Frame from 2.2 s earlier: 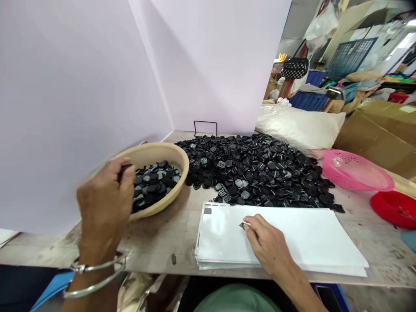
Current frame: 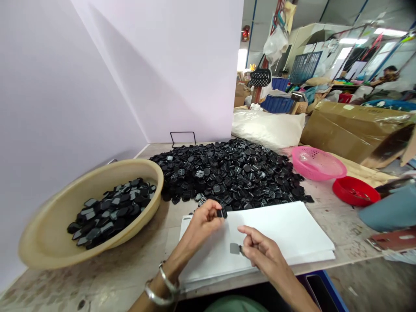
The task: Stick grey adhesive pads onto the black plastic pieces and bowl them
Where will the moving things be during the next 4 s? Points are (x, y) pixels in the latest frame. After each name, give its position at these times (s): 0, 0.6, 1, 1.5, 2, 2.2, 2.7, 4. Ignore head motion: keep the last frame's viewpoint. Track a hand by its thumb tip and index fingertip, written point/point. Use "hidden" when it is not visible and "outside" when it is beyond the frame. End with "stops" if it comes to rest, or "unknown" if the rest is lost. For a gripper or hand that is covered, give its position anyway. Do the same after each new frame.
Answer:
small metal blade tool: (240, 250) (241, 248) (242, 247) (238, 247) (238, 244) (237, 243) (235, 248) (324, 238)
white backing sheet: (260, 234) (260, 234) (260, 234) (260, 234) (260, 234) (260, 234) (260, 234) (240, 242)
grey adhesive pad: (235, 249) (225, 277) (233, 246) (230, 247) (231, 244) (230, 245) (227, 247) hidden
black plastic piece: (222, 213) (227, 255) (225, 248) (229, 249) (229, 248) (228, 247) (227, 249) hidden
left hand: (223, 219)/(223, 213) (225, 250)/(230, 239) (234, 258)/(232, 241) stops
right hand: (244, 246)/(235, 232) (231, 274)/(219, 249) (245, 249)/(237, 239) (245, 250)/(234, 245) (245, 248)/(235, 245) (244, 248)/(234, 245) (241, 251)/(231, 247) (316, 234)/(320, 227)

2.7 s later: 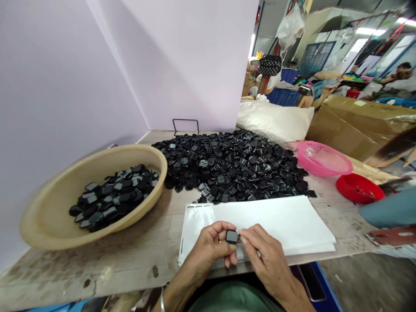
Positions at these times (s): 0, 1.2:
small metal blade tool: (240, 237) (325, 231)
white backing sheet: (260, 224) (240, 231)
right hand: (246, 240)/(236, 236) (318, 228)/(322, 221)

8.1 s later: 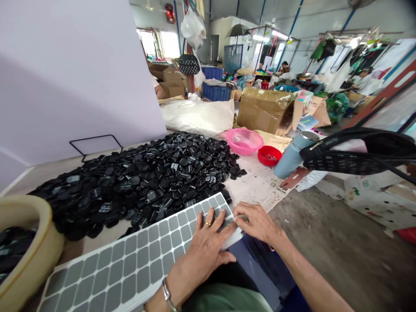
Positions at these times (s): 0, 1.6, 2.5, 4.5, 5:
grey adhesive pad: (233, 234) (209, 260) (210, 243) hidden hidden
left hand: (233, 261)/(236, 224) (203, 244)/(207, 234) (215, 254)/(213, 236) (220, 248)/(225, 256) (200, 229)/(207, 234)
right hand: (238, 217)/(239, 221) (214, 264)/(202, 244) (223, 244)/(212, 241) (234, 221)/(231, 224) (235, 209)/(238, 216)

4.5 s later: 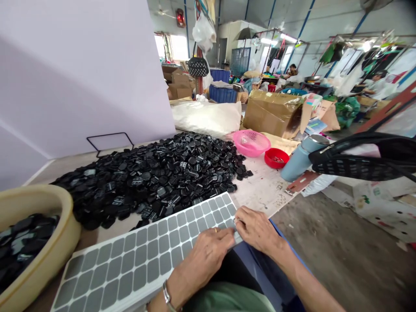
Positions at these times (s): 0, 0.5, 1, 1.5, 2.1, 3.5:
grey adhesive pad: hidden (237, 208) (236, 217) (201, 249) (211, 267) (210, 239)
black plastic piece: hidden hidden (163, 191) (200, 229) (206, 240) (210, 241)
left hand: (226, 245)/(231, 253) (208, 225)/(214, 230) (166, 194)/(165, 192) (198, 232)/(203, 228) (215, 247)/(211, 231) (221, 247)/(214, 230)
right hand: (240, 220)/(237, 223) (242, 208)/(245, 214) (242, 215)/(241, 221) (207, 244)/(199, 223) (220, 258)/(206, 243) (225, 242)/(214, 235)

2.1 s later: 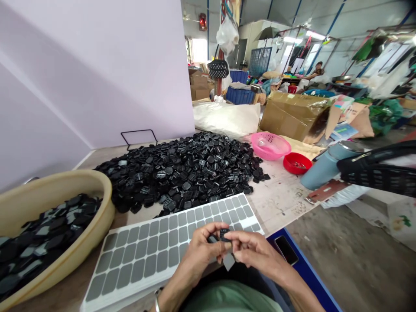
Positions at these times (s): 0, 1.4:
grey adhesive pad: (228, 261) (228, 235)
right hand: (237, 254)/(223, 238) (242, 240)/(232, 232)

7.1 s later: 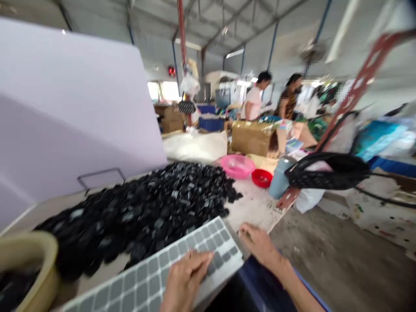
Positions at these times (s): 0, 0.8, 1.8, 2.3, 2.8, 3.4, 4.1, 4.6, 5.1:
grey adhesive pad: hidden (224, 236) (233, 228) (232, 235) (210, 271) (217, 285) (212, 263) (209, 269) (208, 267)
black plastic piece: hidden hidden hidden (183, 225) (204, 260) (204, 265) (208, 267) stops
right hand: (243, 237)/(239, 241) (233, 230)/(229, 234) (242, 229)/(239, 232) (236, 236)/(233, 238) (217, 281)/(204, 258) (220, 283)/(206, 265) (224, 264)/(214, 257) (222, 268)/(210, 264) (220, 264)/(209, 263)

